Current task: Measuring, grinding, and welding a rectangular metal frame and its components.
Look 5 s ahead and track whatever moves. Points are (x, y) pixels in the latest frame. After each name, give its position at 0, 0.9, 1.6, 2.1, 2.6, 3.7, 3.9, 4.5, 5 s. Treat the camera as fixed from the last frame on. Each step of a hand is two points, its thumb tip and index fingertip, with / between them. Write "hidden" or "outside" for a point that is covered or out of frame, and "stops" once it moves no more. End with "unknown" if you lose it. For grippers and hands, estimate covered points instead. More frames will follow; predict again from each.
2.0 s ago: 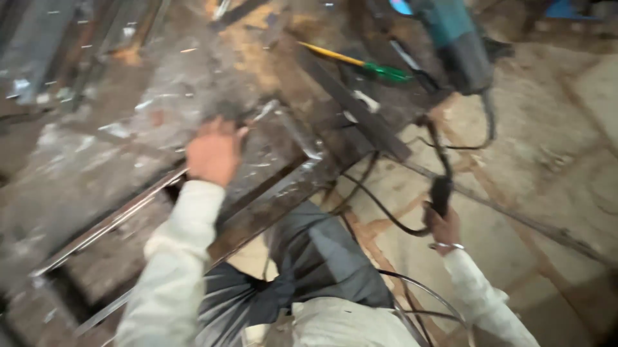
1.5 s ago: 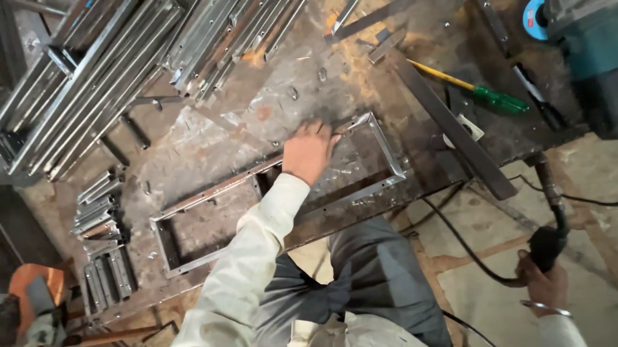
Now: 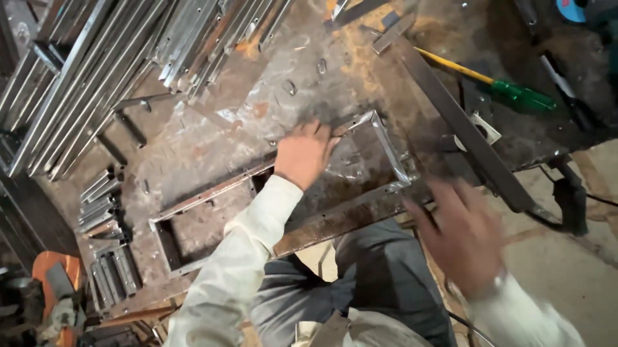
hammer with long dark metal handle: (456, 120) (456, 120) hidden hidden (191, 113) (86, 176) (87, 180) (139, 174) (520, 26)
rectangular metal frame with crossbar: (275, 192) (271, 188) (288, 189) (182, 265) (185, 260) (149, 275) (150, 273) (184, 246) (211, 217)
left hand: (336, 142)/(325, 136) (333, 143)/(323, 137) (336, 127)/(334, 124) (147, 285)/(142, 280) (138, 263)/(128, 253) (132, 271)/(134, 271) (134, 268)/(137, 270) (136, 268)/(131, 267) (214, 219)/(198, 200)
right hand: (407, 204)/(426, 179) (371, 138)/(391, 137) (403, 122)/(430, 123) unknown

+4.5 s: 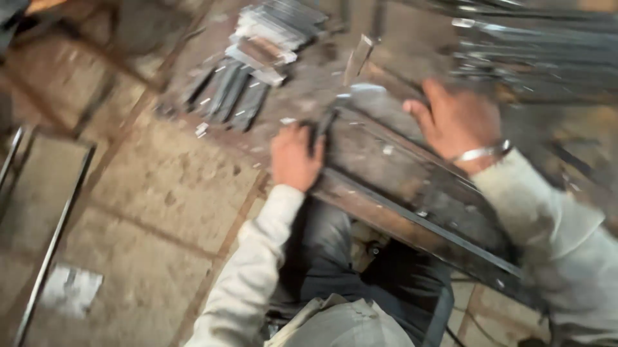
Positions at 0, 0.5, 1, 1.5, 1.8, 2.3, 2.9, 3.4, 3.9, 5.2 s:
hammer with long dark metal handle: (446, 118) (588, 255) (555, 254) stops
rectangular metal frame with crossbar: (430, 191) (498, 209) (494, 197) (469, 189) (449, 182) (432, 180) (412, 178) (402, 171) stops
left hand: (321, 140)/(307, 131) (500, 212)/(500, 192) (529, 200)/(525, 189) (525, 200)/(524, 188) (518, 198)/(516, 183) (527, 204)/(524, 194) (515, 209)/(508, 192) (535, 237)/(536, 190) (532, 234)/(538, 186) (522, 232)/(529, 185)
right hand: (409, 111)/(426, 91) (587, 245)/(610, 245) (553, 239)/(566, 251) (539, 238)/(555, 249) (528, 234)/(541, 247) (520, 232)/(531, 246) (517, 234)/(526, 245) (556, 236)/(555, 239) (527, 205)/(519, 216) (522, 206)/(513, 215)

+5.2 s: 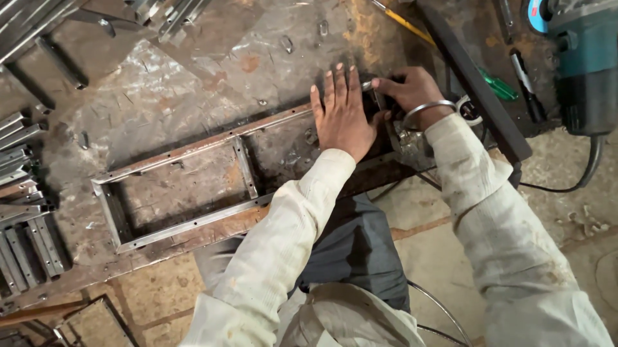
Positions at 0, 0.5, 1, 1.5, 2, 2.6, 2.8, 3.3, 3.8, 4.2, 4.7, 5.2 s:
black MIG welding torch: (515, 174) (515, 174) (507, 176) (504, 262) (481, 137) (459, 122) (460, 120) (461, 119) (490, 123) (469, 176) (453, 236) (433, 242)
left hand: (385, 114)/(349, 68) (388, 114)/(348, 67) (388, 110)/(347, 64) (392, 108)/(348, 60) (393, 106)/(350, 56) (392, 103)/(351, 55) (393, 103)/(352, 54) (391, 105)/(353, 51) (392, 101)/(352, 47) (383, 103)/(345, 51) (378, 100)/(342, 45) (383, 153)/(374, 119)
right hand: (373, 83)/(383, 91) (416, 129)/(428, 124) (488, 193)/(511, 185) (480, 276)/(484, 261) (489, 158)/(487, 182) (466, 140)/(474, 154) (466, 136)/(475, 156) (457, 124)/(477, 156) (491, 140)/(487, 173) (476, 189)/(464, 205) (453, 254)/(442, 253) (429, 261)/(432, 244)

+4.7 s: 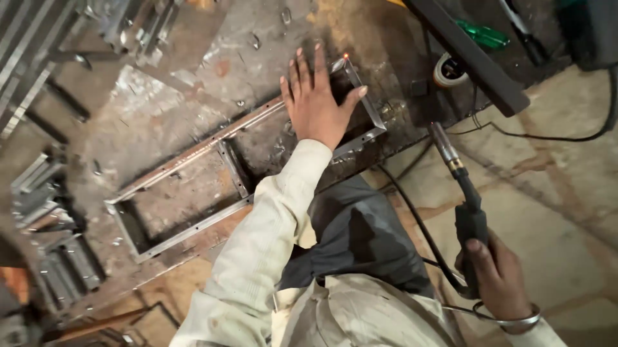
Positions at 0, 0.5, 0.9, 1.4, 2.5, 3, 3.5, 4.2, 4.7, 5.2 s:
black MIG welding torch: (470, 220) (451, 229) (448, 225) (448, 220) (419, 220) (443, 222) (456, 219) (434, 213) (463, 215) (451, 218)
left hand: (365, 90)/(316, 44) (372, 142)/(357, 110) (375, 132)/(364, 113) (385, 153)/(382, 111) (362, 148)/(357, 128) (383, 166)/(389, 121) (385, 168)/(391, 126) (359, 152)/(355, 135) (395, 164)/(393, 121) (394, 165)/(393, 125)
right hand: (473, 239)/(464, 239) (451, 250)/(455, 231) (447, 246)/(455, 230) (450, 243)/(454, 222) (423, 241)/(432, 214) (444, 239)/(447, 221) (457, 238)/(457, 226) (437, 238)/(444, 212) (463, 233)/(459, 230) (456, 240)/(457, 224)

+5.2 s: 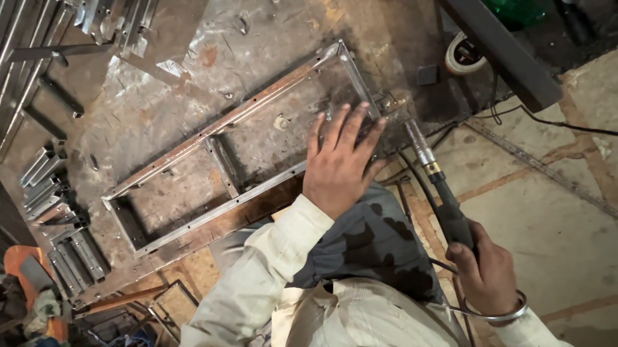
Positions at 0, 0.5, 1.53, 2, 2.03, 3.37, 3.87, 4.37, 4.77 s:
black MIG welding torch: (452, 218) (463, 217) (466, 209) (471, 211) (469, 206) hidden (315, 179) (275, 202) (273, 6)
rectangular metal frame with crossbar: (237, 159) (237, 159) (237, 159) (237, 159) (237, 159) (237, 159) (237, 159) (232, 172) (252, 158)
left hand: (385, 164)/(381, 120) (365, 127)/(364, 120) (363, 137)/(363, 118) (365, 144)/(366, 132) (364, 147)/(364, 138) (219, 231)/(182, 220) (209, 238)/(184, 225) (173, 220)/(165, 216) (185, 205)/(187, 205)
right hand: (456, 242)/(459, 224) (472, 237)/(472, 235) (481, 226)/(485, 239) stops

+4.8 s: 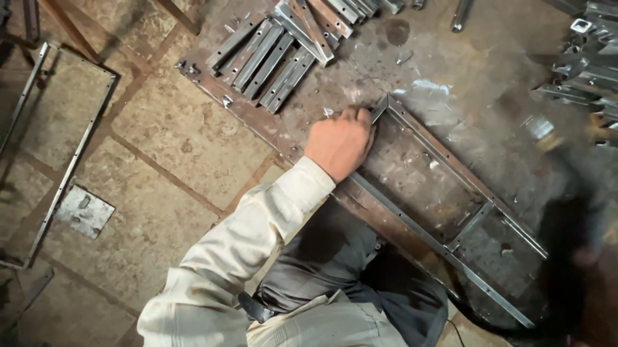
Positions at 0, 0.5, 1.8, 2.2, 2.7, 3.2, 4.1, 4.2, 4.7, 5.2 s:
black MIG welding torch: (570, 207) (559, 152) (547, 147) (547, 147) (547, 147) (550, 135) (564, 137) (561, 134) (545, 163) (456, 178)
left hand: (366, 128)/(358, 123) (376, 135)/(353, 127) (363, 129)/(355, 125) (360, 130)/(356, 124) (362, 130)/(356, 124) (367, 125)/(357, 121) (370, 119)/(362, 103) (371, 119)/(362, 103) (369, 132)/(355, 124) (368, 136)/(351, 129)
right hand: (576, 251)/(568, 254) (541, 159)/(578, 149) (382, 127)/(393, 88) (386, 130)/(391, 91) (386, 133)/(390, 91) (532, 133)/(600, 99) (561, 158)/(543, 175) (561, 159)/(541, 175) (580, 163)/(540, 172) (472, 192)/(461, 206)

